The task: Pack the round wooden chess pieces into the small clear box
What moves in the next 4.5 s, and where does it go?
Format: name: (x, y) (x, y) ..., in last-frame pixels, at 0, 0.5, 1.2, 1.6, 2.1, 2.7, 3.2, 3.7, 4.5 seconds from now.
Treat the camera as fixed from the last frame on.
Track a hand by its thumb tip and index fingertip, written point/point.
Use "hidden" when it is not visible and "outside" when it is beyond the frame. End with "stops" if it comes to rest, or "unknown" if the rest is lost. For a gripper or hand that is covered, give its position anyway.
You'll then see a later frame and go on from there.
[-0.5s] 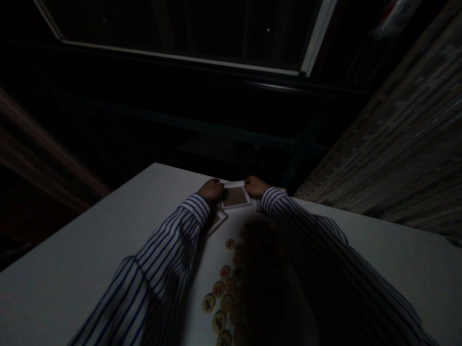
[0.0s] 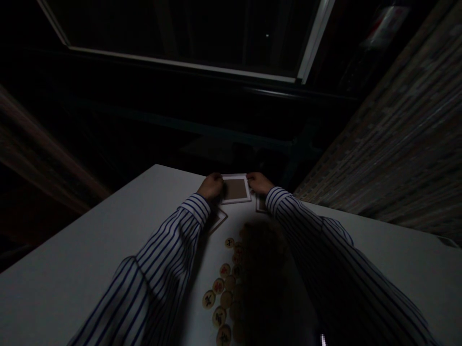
small clear box with white-bordered brown insert: (235, 188) (236, 182) (246, 189) (254, 198) (269, 211) (302, 228) (331, 249) (353, 265) (364, 280)
right hand: (247, 182)/(243, 180) (255, 177)/(247, 172) (269, 184)/(260, 175) (281, 191)/(272, 180) (303, 202)/(291, 189) (346, 236)/(332, 222) (377, 275)/(361, 245) (403, 295)/(382, 262) (424, 331)/(403, 294)

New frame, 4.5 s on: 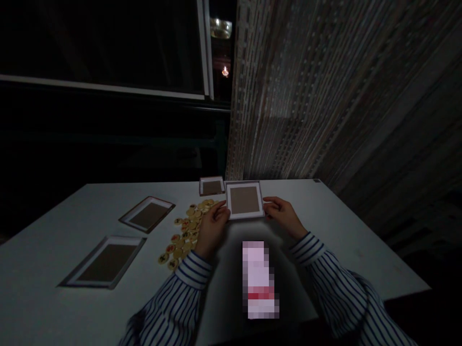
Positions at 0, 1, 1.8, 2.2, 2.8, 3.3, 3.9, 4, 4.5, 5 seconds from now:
small clear box with white-bordered brown insert: (244, 200) (253, 205) (252, 208) (251, 210) (251, 214) stops
left hand: (230, 211)/(227, 202) (241, 219)/(237, 208) (240, 222)/(238, 211) (238, 223)/(237, 213) (240, 224)/(242, 216) (241, 225)/(243, 217) stops
right hand: (266, 209)/(263, 200) (271, 214)/(269, 210) (270, 216)/(267, 211) (268, 218)/(265, 212) (268, 219)/(263, 213) stops

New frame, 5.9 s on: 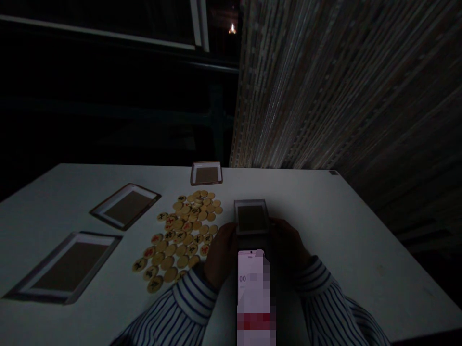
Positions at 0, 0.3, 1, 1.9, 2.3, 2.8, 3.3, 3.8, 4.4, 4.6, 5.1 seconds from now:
left hand: (237, 236)/(239, 224) (238, 236)/(240, 225) (227, 229)/(226, 219) (198, 227)/(199, 218) (202, 238)/(203, 228) (207, 244)/(206, 233) (209, 244)/(207, 234) (211, 244)/(208, 234) stops
right hand: (272, 228)/(266, 218) (272, 227)/(267, 218) (277, 226)/(273, 217) (263, 223)/(259, 216) (237, 230)/(232, 223) (234, 240)/(228, 233) stops

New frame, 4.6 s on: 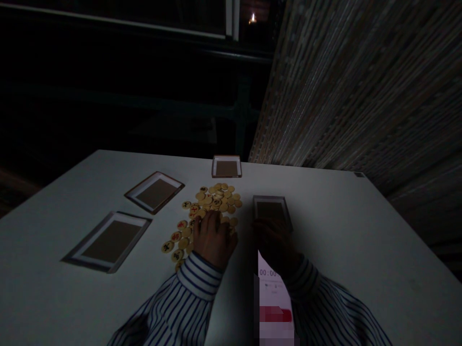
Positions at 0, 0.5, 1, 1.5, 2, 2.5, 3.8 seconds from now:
left hand: (233, 234)/(228, 226) (235, 232)/(229, 225) (235, 228)/(231, 221) (236, 229)/(232, 220) (239, 226)/(235, 218) (253, 223)/(249, 214) (267, 231)/(266, 221)
right hand: (257, 234)/(250, 226) (257, 234)/(250, 226) (258, 231)/(253, 226) (260, 231)/(254, 225) (263, 229)/(258, 224) (272, 224)/(266, 222) (276, 224)/(271, 223)

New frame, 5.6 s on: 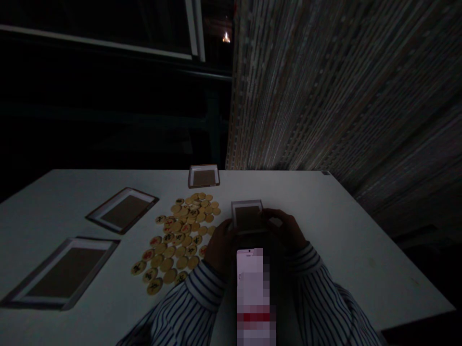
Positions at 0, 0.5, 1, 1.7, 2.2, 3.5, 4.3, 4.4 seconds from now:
right hand: (264, 222)/(261, 212) (269, 224)/(266, 216) (268, 227)/(263, 223) stops

